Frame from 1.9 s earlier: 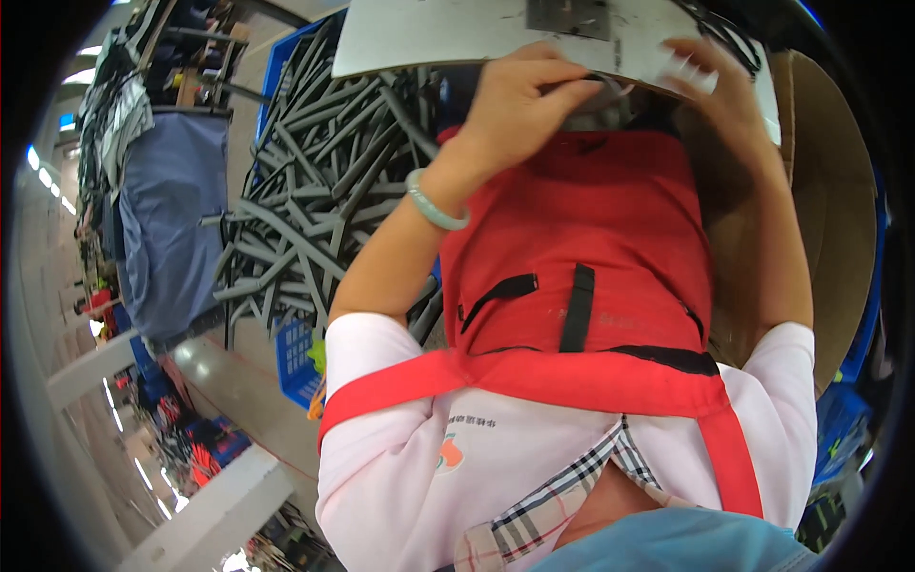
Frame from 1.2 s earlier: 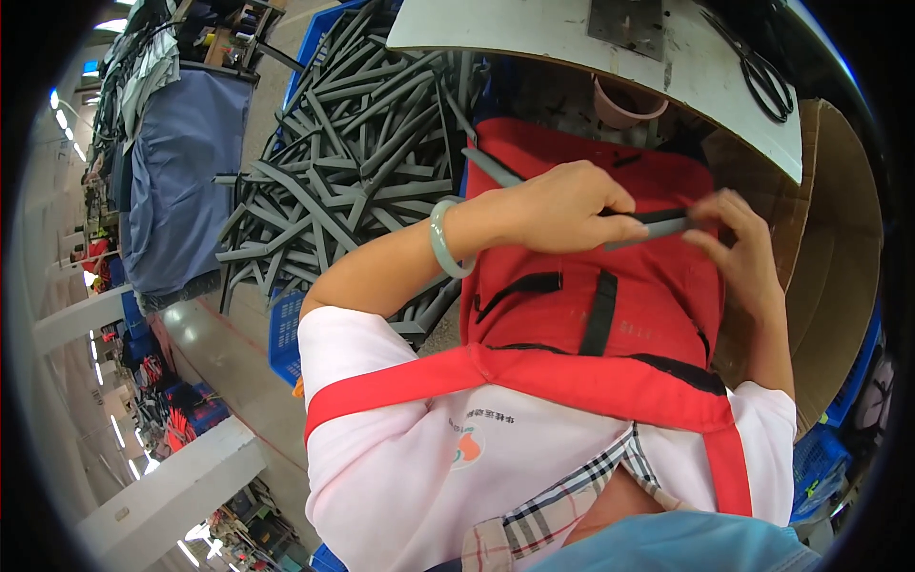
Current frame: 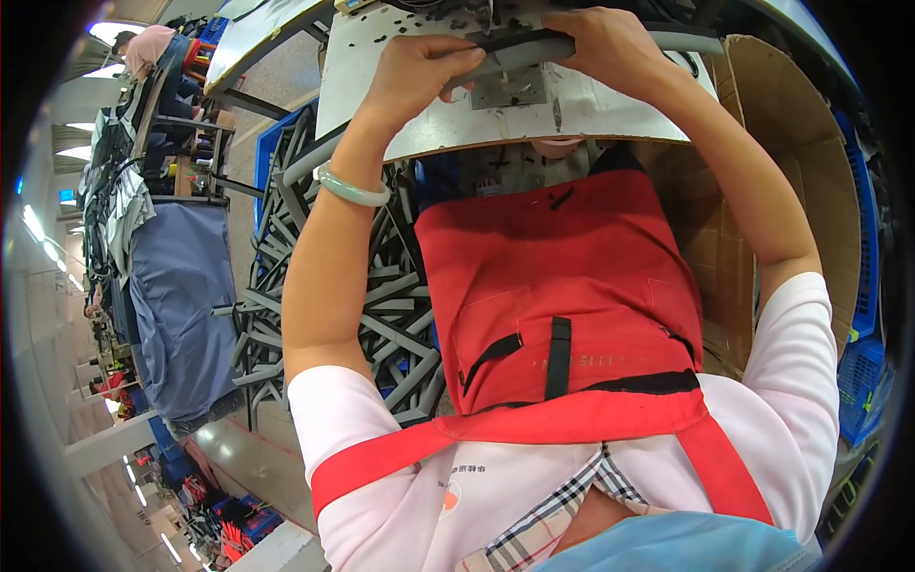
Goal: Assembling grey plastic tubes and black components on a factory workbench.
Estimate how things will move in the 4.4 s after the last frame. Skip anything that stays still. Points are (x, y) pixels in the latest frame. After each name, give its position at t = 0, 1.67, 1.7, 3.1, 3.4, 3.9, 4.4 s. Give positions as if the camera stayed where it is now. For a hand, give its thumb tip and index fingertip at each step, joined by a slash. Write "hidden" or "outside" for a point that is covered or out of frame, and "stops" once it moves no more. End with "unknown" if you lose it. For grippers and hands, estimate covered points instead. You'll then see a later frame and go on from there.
bunch of grey strips with black edging: (526, 50) (561, 53) (563, 51) (658, 18) (519, 173) (629, 46) (580, 29)
left hand: (481, 55)/(478, 53) (481, 77)/(479, 76) (481, 71)/(479, 70) (428, 66)/(432, 64) (622, 207)/(632, 193) (551, 272)/(554, 266) (550, 267)/(554, 261)
right hand: (561, 56)/(554, 26) (588, 82)/(587, 38) (588, 76)/(586, 32) (641, 33)/outside (517, 206)/(503, 169) (654, 76)/(626, 26) (605, 55)/(579, 10)

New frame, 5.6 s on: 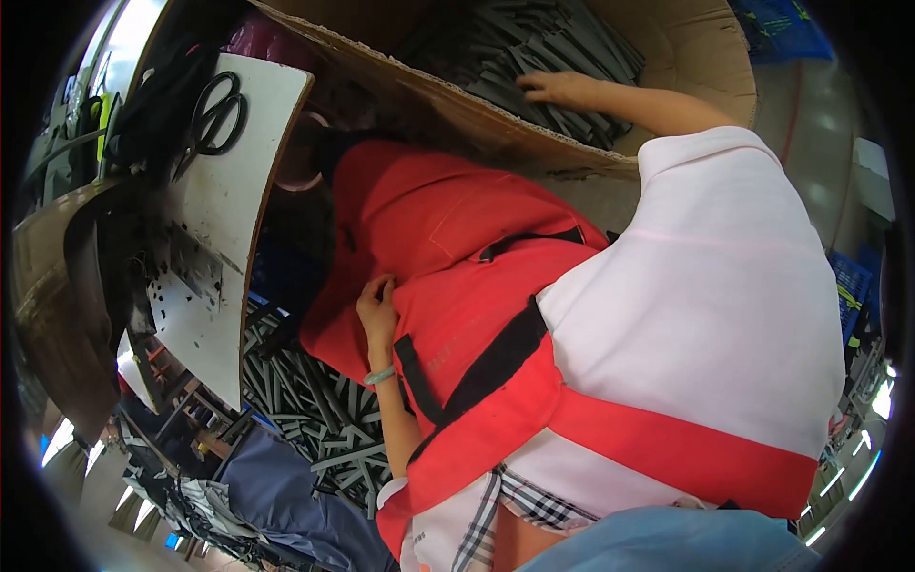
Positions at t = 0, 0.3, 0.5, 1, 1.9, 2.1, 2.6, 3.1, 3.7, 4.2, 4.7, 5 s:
grey strip with black edging: hidden hidden hidden (424, 440) (424, 440) (423, 436) (409, 458) (372, 480) (468, 450) stops
chain of linked grey strips: hidden hidden hidden (354, 487) (354, 487) (354, 487) (354, 487) (354, 487) (354, 441) (332, 462) (371, 329) (381, 348)
left hand: (388, 284)/(388, 276) (390, 282)/(390, 275) (391, 285)/(390, 278) (389, 259)/(388, 251) (393, 400)/(407, 401) (411, 386)/(422, 395) (411, 438)/(389, 423) (377, 491)/(371, 488) (388, 427)/(389, 431) (348, 451)/(345, 442) (420, 389)/(411, 374) (408, 412)/(404, 404)
right hand: (550, 97)/(529, 98) (573, 121)/(556, 121) (553, 115)/(536, 112) outside (365, 133)/(358, 126) (365, 130)/(358, 123) (364, 120)/(355, 115) (363, 127)/(356, 118) (363, 121)/(355, 116) (362, 121)/(355, 118) (327, 347)/(336, 352) (292, 310)/(286, 327)

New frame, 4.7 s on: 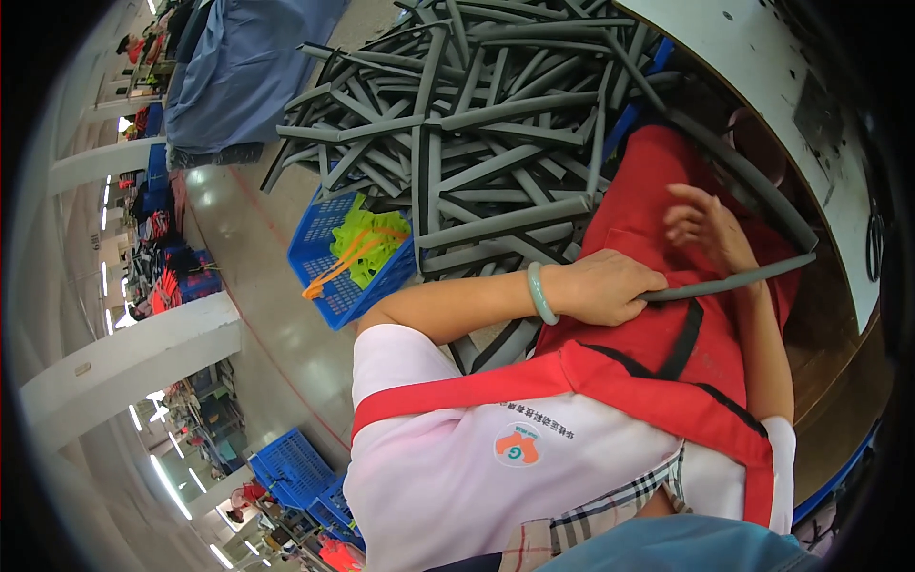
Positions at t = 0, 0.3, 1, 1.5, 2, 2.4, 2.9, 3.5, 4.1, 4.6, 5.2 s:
chain of linked grey strips: (722, 283) (684, 268) (739, 305) (617, 158) (542, 45) (767, 149) (788, 69) (812, 187) (819, 279) (834, 161) (837, 130)
left hand: (638, 306)/(653, 297) (587, 266)/(590, 256) (619, 152)/(628, 154) outside outside (745, 180)/(754, 140) (808, 81)/(809, 73) (824, 186)/(820, 179) (840, 290)/(827, 283) (847, 164)/(836, 148) (845, 124)/(834, 112)
right hand: (702, 201)/(673, 190) (756, 195)/(737, 165) (775, 268)/(750, 269) (688, 285)/(688, 287) (742, 208)/(754, 190) (813, 191)/(803, 172) (820, 189)/(802, 179) (818, 222)/(809, 208) (817, 313)/(852, 267) (853, 203)/(866, 184) unknown

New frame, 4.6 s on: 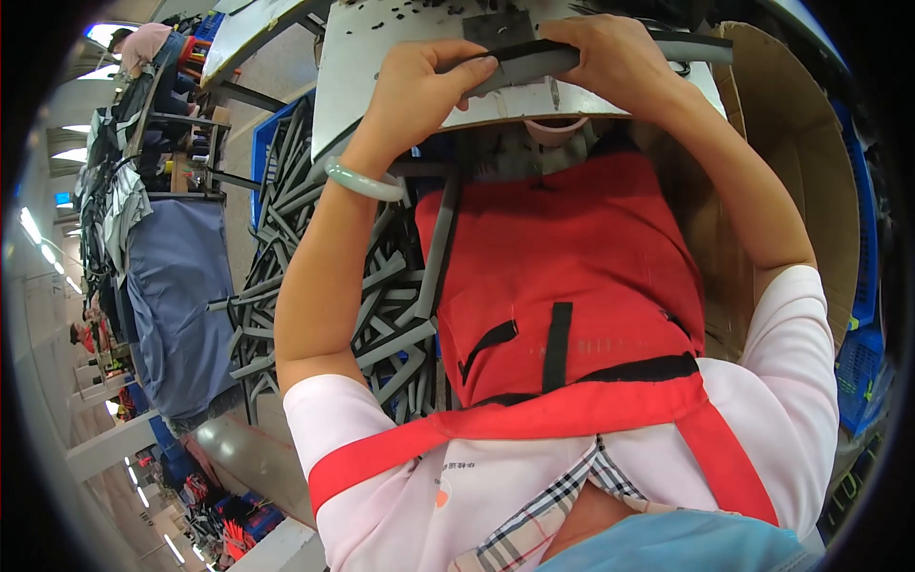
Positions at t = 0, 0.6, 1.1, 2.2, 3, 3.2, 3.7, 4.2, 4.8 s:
chain of linked grey strips: (518, 66) (508, 33) (492, 10) (499, 82) (485, 36) (481, 28) (503, 72) (450, 144) (473, 136)
bunch of cut grey strips: hidden hidden hidden (625, 62) (601, 19) (602, 11) (556, 156) (596, 103) (624, 75)
left hand: (493, 67)/(489, 65) (483, 30)/(480, 32) outside/(465, 9) (493, 64)/(507, 92) (469, 30)/(466, 29) (466, 17)/(469, 21) (523, 48)/(517, 58) (434, 107)/(433, 117) (463, 127)/(478, 141)
right hand: (559, 68)/(549, 36) (548, 40)/(541, 14) (556, 11)/outside (586, 80)/(565, 38) (566, 38)/outside (558, 30)/outside (498, 170)/(465, 156) (543, 118)/(526, 94) (618, 100)/(602, 60)

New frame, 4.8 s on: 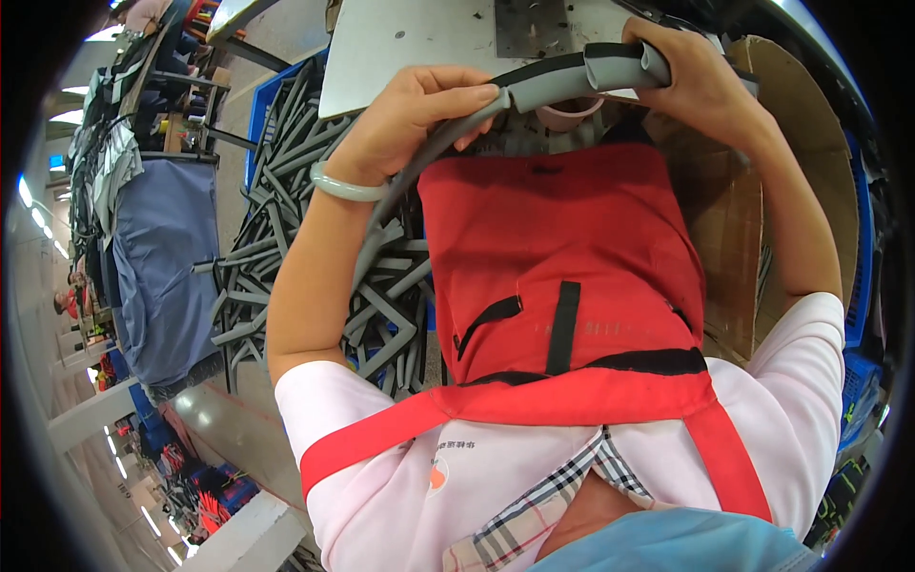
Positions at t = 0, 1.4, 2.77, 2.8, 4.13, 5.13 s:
chain of linked grey strips: (500, 100) (499, 126) (529, 14) (529, 14) (489, 184) (536, 76)
bunch of cut grey strips: (658, 64) (596, 130) (679, 23) (678, 23) (577, 123) (712, 64)
left hand: (495, 88)/(506, 106) (569, 43)/(557, 42) (517, 9)/(510, 10) (515, 8)/(510, 9) (567, 15)/(567, 31) (517, 72)/(518, 76)
right hand: (648, 87)/(638, 47) (555, 135)/(543, 121) (652, 41)/outside (652, 40)/outside (559, 136)/(543, 102) (675, 70)/(665, 33)

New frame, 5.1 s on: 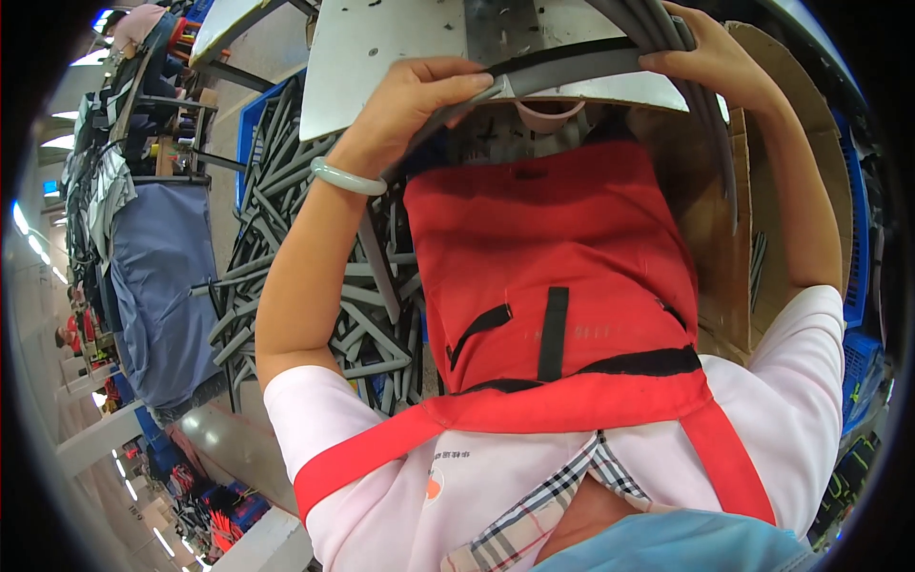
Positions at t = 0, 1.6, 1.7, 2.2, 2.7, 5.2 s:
chain of linked grey strips: (500, 86) (415, 82) (418, 83) (390, 76) (403, 91) (377, 260)
bunch of cut grey strips: (679, 50) (732, 87) (725, 87) (762, 205) (736, 214) hidden
left hand: (480, 84)/(484, 87) (425, 59)/(423, 62) (425, 57)/(422, 58) (396, 53)/(394, 55) (423, 64)/(423, 64) (226, 316)/(224, 319)

